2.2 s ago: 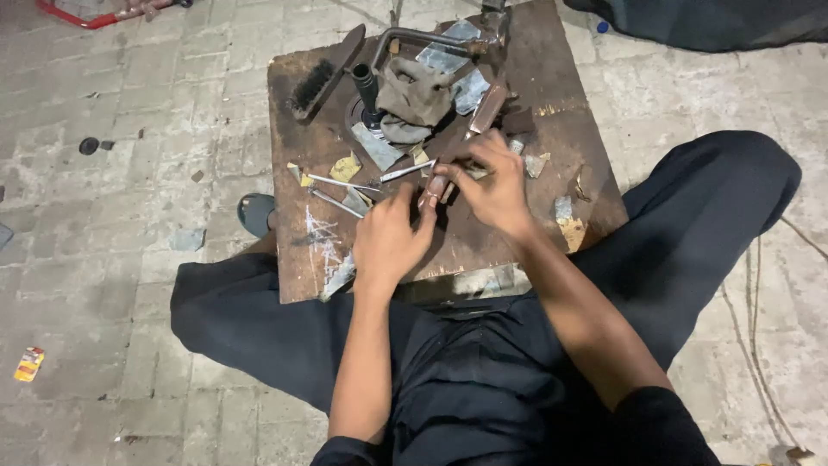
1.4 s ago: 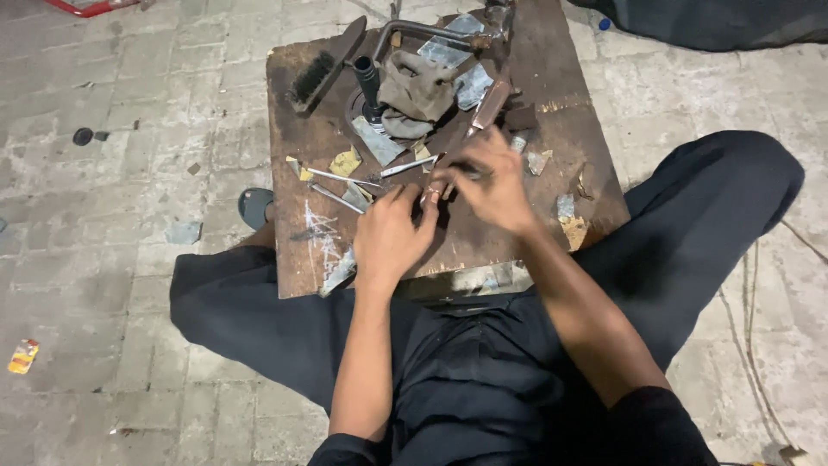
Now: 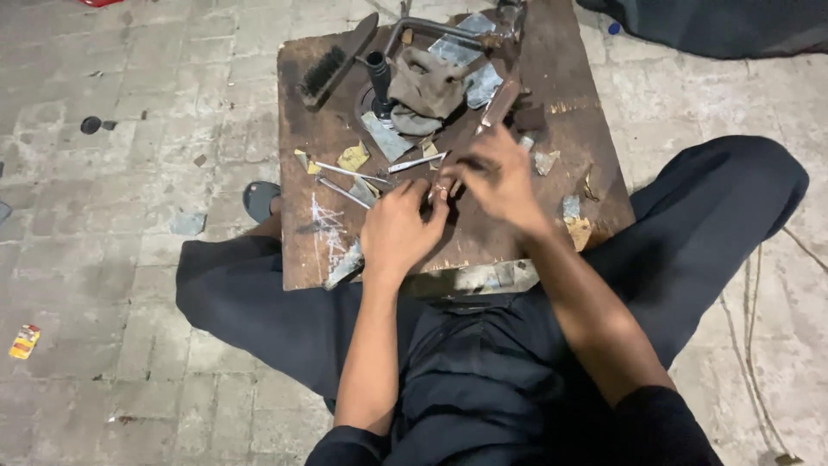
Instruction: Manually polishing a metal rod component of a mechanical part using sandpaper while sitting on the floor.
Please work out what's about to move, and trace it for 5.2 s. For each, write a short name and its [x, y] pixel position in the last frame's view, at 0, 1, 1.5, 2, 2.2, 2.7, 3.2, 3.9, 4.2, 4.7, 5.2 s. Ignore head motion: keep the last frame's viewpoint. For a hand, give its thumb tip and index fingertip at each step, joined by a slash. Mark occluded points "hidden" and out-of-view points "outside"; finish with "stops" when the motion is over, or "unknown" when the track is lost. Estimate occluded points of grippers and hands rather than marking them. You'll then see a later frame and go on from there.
rusty metal footrest bar assembly: [477, 133] [480, 137] [482, 136] [478, 145] [480, 145] [496, 107] [487, 110] [509, 126] [522, 143] [531, 127] [508, 52]
small dark sandpaper scrap: [450, 164] [451, 162] [458, 161] [557, 113] [600, 114] [600, 120] [602, 118] hidden hidden hidden hidden
left hand: [441, 199]/[429, 203] [442, 202]/[429, 204] [445, 205]/[430, 206] [440, 210]/[425, 206] [440, 211]/[426, 200] [457, 180]/[433, 197] [445, 178]/[435, 204] [463, 202]/[442, 222] [479, 225]/[449, 244] [482, 233]/[471, 249] [283, 225]/[299, 134]
right hand: [448, 166]/[458, 168] [446, 165]/[458, 163] [444, 163]/[459, 161] [553, 118]/[567, 120] [604, 120]/[618, 125] [608, 123]/[615, 128] [608, 122]/[617, 124] [558, 129]/[557, 132] [570, 109]/[559, 113] [580, 55]/[569, 75] [543, 40]/outside

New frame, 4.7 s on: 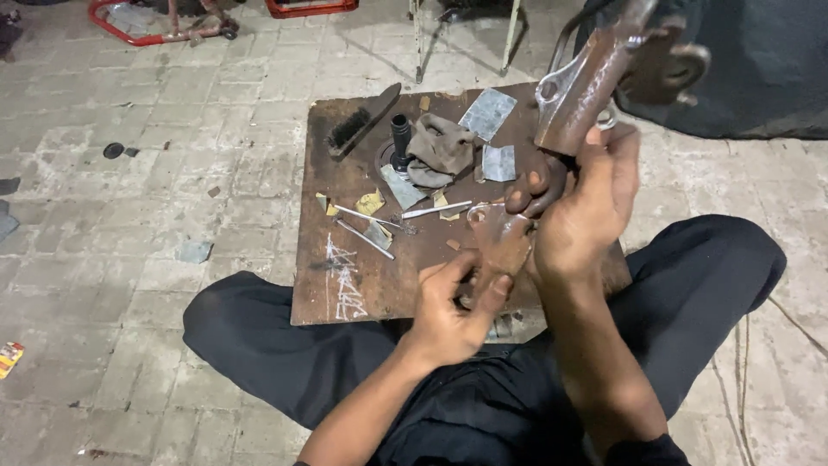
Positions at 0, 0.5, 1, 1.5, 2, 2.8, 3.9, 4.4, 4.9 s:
rusty metal footrest bar assembly: [554, 184] [554, 128] [475, 219] [465, 225] [464, 231] [467, 229] [473, 224] stops
small dark sandpaper scrap: hidden hidden hidden hidden hidden [572, 182] [529, 213] [504, 219] [541, 206]
left hand: [505, 271]/[492, 285] [354, 248]/[368, 173] [127, 281]/[157, 208] [294, 279]/[282, 284] [308, 263]/[288, 255] [426, 253]/[409, 245] [475, 234]/[455, 228] [475, 226]/[454, 227] [475, 226]/[454, 228]
right hand: [597, 130]/[587, 144] [583, 122]/[603, 34] [446, 226]/[470, 195] [462, 227]/[432, 199] [456, 234]/[455, 215] [573, 183]/[579, 177] [527, 217]/[542, 213] [503, 218]/[516, 219] [528, 227]/[534, 224]

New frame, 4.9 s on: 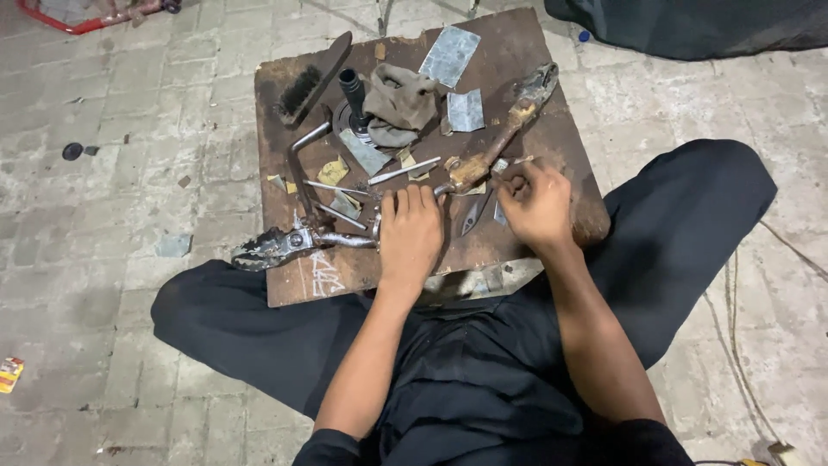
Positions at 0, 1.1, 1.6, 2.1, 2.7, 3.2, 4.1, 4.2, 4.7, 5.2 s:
narrow grey sandpaper strip: [499, 212] [502, 205] [504, 204] [507, 200] [503, 191] [500, 182] [490, 176] [491, 177] [506, 200] [486, 190]
right hand: [502, 187]/[507, 184] [507, 266]/[499, 231] [510, 253]/[498, 225] [515, 260]/[509, 221] [503, 261]/[506, 271] [516, 187]/[529, 181] [506, 162]/[514, 164] [508, 163]/[514, 165] [508, 174]/[511, 176] [494, 176]/[490, 185]

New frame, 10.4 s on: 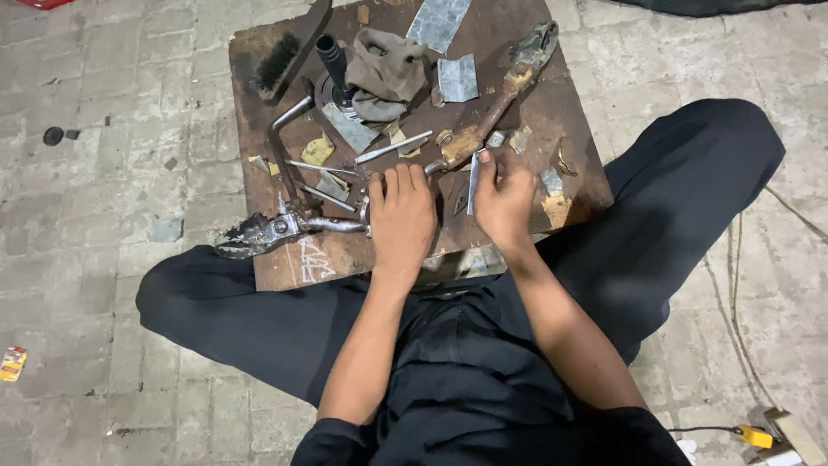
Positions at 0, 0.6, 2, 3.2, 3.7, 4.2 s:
narrow grey sandpaper strip: [472, 183] [475, 179] [474, 180] [490, 182] [481, 179] [480, 179]

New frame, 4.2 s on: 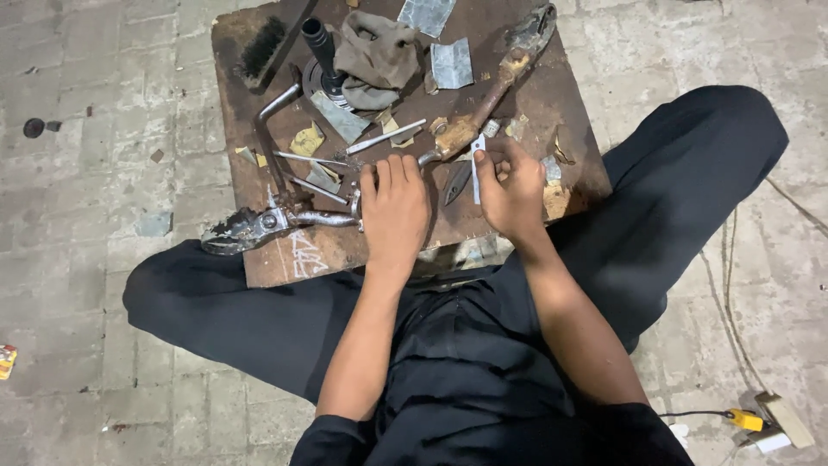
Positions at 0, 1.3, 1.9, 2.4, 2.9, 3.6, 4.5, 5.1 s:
narrow grey sandpaper strip: [476, 170] [474, 158] [480, 163] [481, 164] [481, 164] [481, 164] [471, 151] [471, 155]

